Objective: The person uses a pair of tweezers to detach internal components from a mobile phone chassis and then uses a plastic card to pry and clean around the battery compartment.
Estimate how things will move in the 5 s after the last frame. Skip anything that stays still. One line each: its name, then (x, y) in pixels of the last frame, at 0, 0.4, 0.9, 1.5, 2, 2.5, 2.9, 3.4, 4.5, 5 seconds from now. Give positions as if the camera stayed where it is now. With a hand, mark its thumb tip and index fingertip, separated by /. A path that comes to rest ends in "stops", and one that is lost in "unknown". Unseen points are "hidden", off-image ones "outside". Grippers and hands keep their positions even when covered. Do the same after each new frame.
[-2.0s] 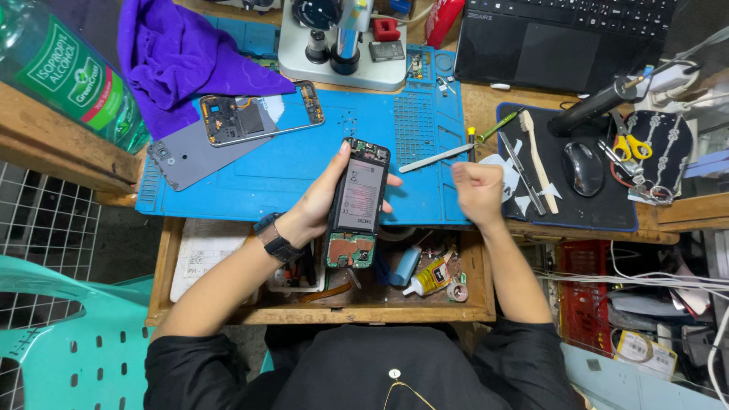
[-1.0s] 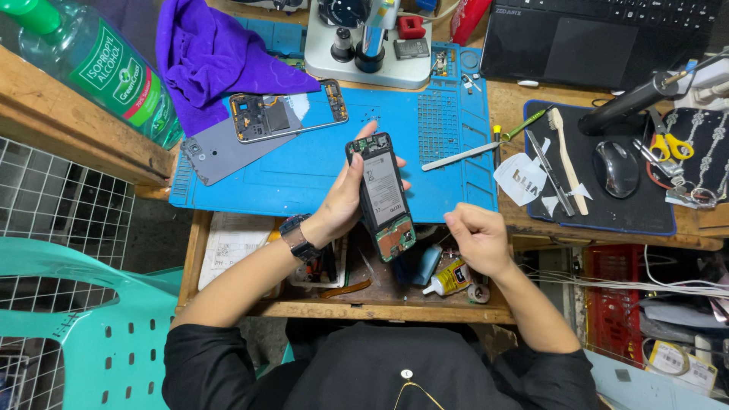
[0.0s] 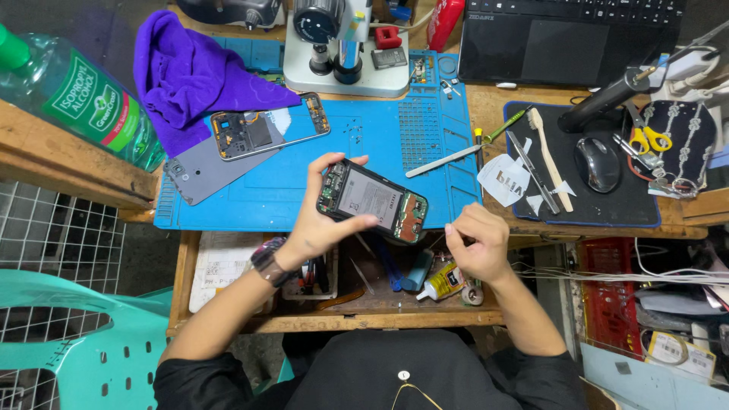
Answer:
silver metal tweezers: (443, 161) (443, 161) (443, 161) (443, 161) (443, 161) (445, 159) (539, 193) (437, 232) (457, 181) (445, 224)
left hand: (373, 222)/(343, 157) (349, 217)/(342, 163) (362, 204)/(347, 177) (358, 203)/(340, 172) (358, 206)/(354, 175) stops
right hand: (451, 224)/(460, 235) (465, 214)/(501, 234) (488, 175)/(514, 204) (469, 168)/(487, 194) (463, 171)/(474, 168) (481, 157)/(471, 148) (492, 181)/(498, 176) (415, 200)/(420, 192) (421, 179)/(421, 175) (415, 194)/(414, 188)

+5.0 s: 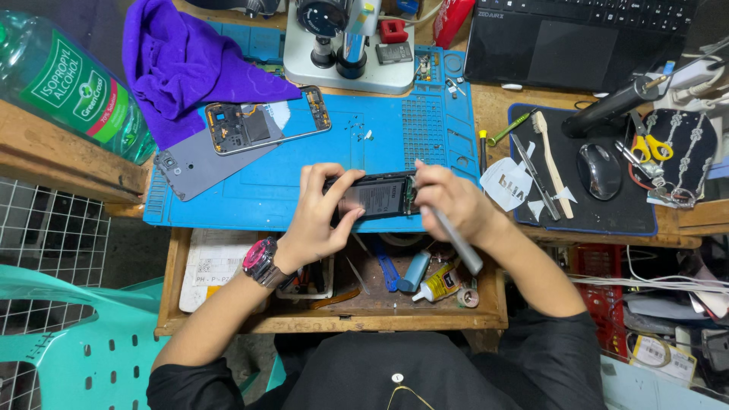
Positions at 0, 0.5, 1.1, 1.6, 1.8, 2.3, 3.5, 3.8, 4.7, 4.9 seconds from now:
silver metal tweezers: (451, 232) (455, 232) (435, 247) (463, 206) (468, 186) (470, 160) (454, 225) (460, 187) (473, 167) (464, 218)
left hand: (357, 211)/(360, 175) (355, 209)/(359, 173) (357, 211)/(359, 174) (367, 222)/(358, 174) stops
right hand: (422, 200)/(421, 194) (418, 212)/(424, 200) (403, 221)/(417, 205) (422, 195)/(426, 190) (422, 188)/(430, 185) (425, 169)/(431, 175) (415, 205)/(421, 196) (418, 190)/(423, 184) (426, 178)/(431, 183) (420, 203)/(427, 196)

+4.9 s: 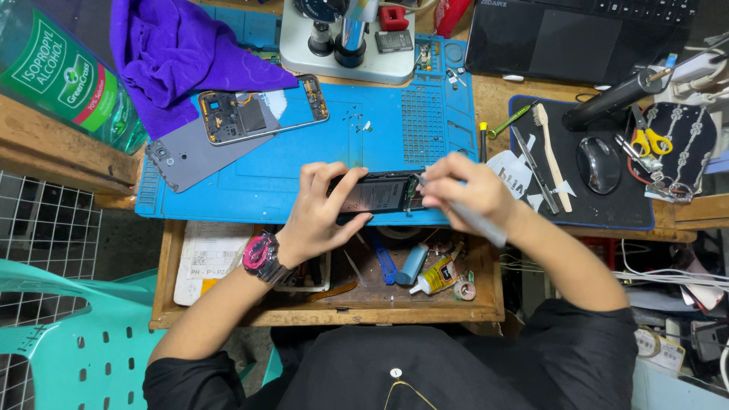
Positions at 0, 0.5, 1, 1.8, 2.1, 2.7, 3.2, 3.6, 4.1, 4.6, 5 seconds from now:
silver metal tweezers: (466, 213) (427, 245) (437, 245) (473, 177) (431, 245) (421, 239) (458, 185) (467, 174) (473, 178) (469, 193) (420, 247)
right hand: (421, 197)/(428, 190) (406, 227)/(420, 218) (406, 220)/(417, 210) (429, 179)/(434, 183) (405, 222)/(418, 216) (395, 218)/(407, 213) (416, 188)/(420, 181) (422, 180)/(423, 179) (426, 186)/(429, 185) (426, 194)/(428, 189) (415, 220)/(414, 223)

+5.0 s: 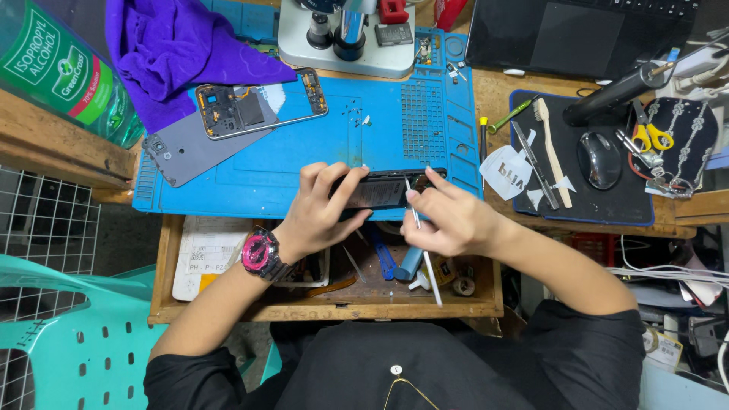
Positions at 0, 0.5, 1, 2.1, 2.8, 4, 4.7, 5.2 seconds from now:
silver metal tweezers: (423, 243) (458, 185) (460, 204) (448, 219) (457, 251) (454, 202) (450, 182) (440, 215)
left hand: (364, 210)/(365, 169) (363, 210)/(367, 170) (361, 210)/(384, 181) (386, 203)/(397, 178) (385, 202)/(394, 174) (380, 200)/(393, 171) stops
right hand: (417, 215)/(416, 218) (416, 190)/(422, 181) (418, 199)/(422, 188) (414, 213)/(418, 198) (421, 235)/(432, 218) (444, 190)/(486, 207) (444, 172)/(465, 191) (425, 209)/(463, 224)

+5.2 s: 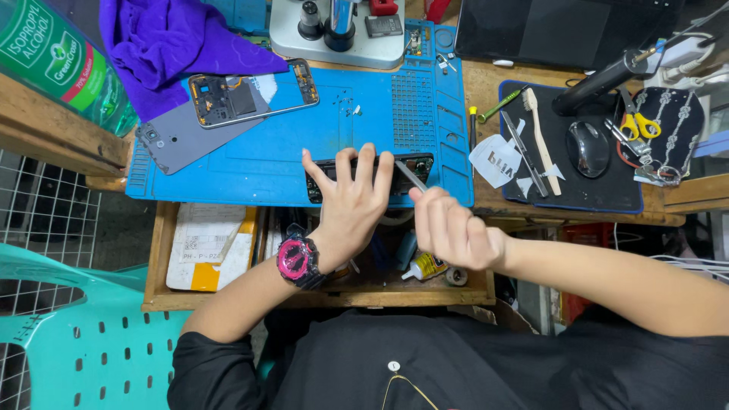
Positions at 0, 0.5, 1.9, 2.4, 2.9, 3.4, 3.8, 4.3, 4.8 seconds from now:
silver metal tweezers: (431, 194) (441, 147) (441, 188) (442, 176) (448, 160) (481, 206) (446, 215) (459, 190) (473, 150)
left hand: (373, 182)/(383, 153) (367, 185)/(380, 151) (369, 187)/(384, 152) (362, 189)/(379, 145) (367, 184)/(378, 146) (373, 208)/(386, 151) (372, 205)/(386, 150) (364, 201)/(378, 150) (365, 202)/(378, 152)
right hand: (416, 187)/(454, 202) (416, 145)/(456, 160) (421, 181)/(467, 190) (428, 168)/(468, 180) (442, 164)/(472, 162) (433, 188)/(439, 173) (402, 193)/(417, 175) (413, 178)/(418, 167) (423, 153)/(419, 154)

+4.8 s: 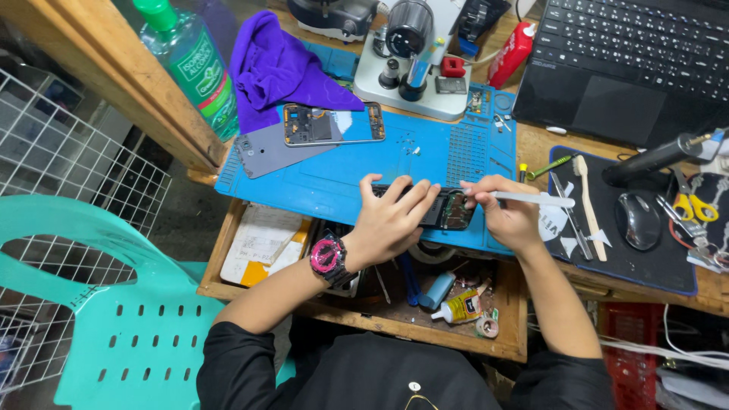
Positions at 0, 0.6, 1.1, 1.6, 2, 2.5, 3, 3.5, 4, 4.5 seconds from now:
silver metal tweezers: (521, 197) (483, 243) (470, 262) (470, 255) (497, 223) (502, 184) (491, 159) (500, 262) (472, 261) (523, 213)
left hand: (414, 230)/(435, 186) (418, 226)/(437, 185) (416, 236)/(433, 183) (418, 234)/(432, 184) (416, 225)/(432, 186) (417, 227)/(432, 185) (423, 217)/(438, 191) (418, 225)/(437, 184) stops
right hand: (474, 193)/(470, 195) (447, 225)/(459, 212) (438, 244)/(455, 227) (439, 235)/(456, 221) (453, 215)/(460, 209) (460, 191)/(462, 196) (464, 181)/(463, 195) (461, 248)/(472, 227) (442, 241)/(458, 224) (479, 208)/(470, 208)

